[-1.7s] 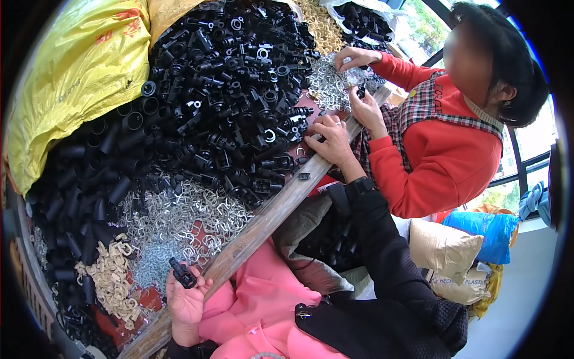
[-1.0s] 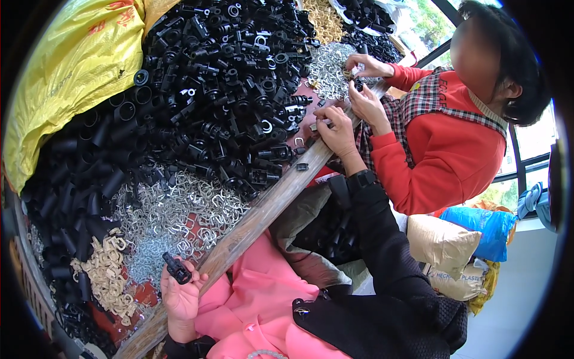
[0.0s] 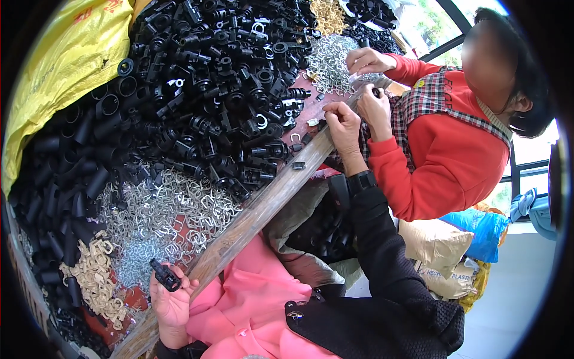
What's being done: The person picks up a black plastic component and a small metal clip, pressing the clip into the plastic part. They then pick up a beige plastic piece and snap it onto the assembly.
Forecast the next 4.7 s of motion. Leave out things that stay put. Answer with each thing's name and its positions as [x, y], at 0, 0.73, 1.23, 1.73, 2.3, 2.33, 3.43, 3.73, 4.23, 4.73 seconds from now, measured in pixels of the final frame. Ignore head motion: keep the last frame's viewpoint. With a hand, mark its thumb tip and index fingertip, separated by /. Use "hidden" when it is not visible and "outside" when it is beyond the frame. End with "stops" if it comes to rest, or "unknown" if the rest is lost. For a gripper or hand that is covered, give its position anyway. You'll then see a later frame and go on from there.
black plastic component with stem: [166, 276] [166, 275] [166, 275] [166, 275] [166, 276] [166, 275] [167, 273] [173, 269] [181, 277] [172, 271]
right hand: [329, 113]/[326, 110] [317, 117]/[318, 114] [311, 123]/[317, 123] [312, 123]/[319, 124] [314, 120]/[317, 118] [314, 120]/[317, 118] [316, 116]/[320, 116] [319, 115]/[324, 114] [307, 129]/[311, 125] [301, 127]/[306, 123]

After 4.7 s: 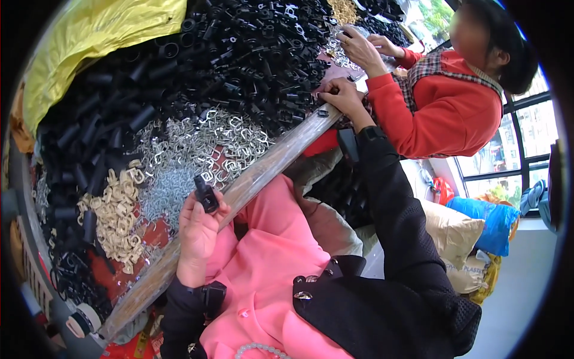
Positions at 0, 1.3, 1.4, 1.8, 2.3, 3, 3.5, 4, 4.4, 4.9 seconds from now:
small black rectangular clip: [323, 113] [323, 113] [323, 113] [323, 113] [322, 102] stops
small black plastic piece: hidden [346, 91] [346, 91] [340, 101] hidden hidden hidden hidden hidden hidden
right hand: [326, 95]/[330, 92] [339, 90]/[342, 89] [338, 91]/[342, 89] [328, 104]/[332, 98] [317, 112]/[324, 103] stops

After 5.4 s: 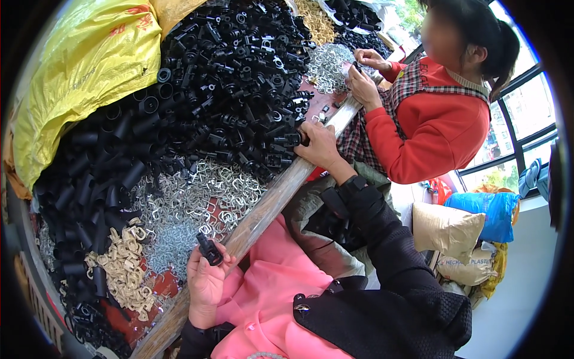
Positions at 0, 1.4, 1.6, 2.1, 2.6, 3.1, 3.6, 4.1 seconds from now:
right hand: [298, 148]/[307, 139] [301, 133]/[300, 128] [303, 121]/[306, 119] [316, 107]/[316, 111] [315, 111]/[316, 113] [311, 118]/[311, 114] [305, 134]/[306, 127] [302, 136]/[303, 130]

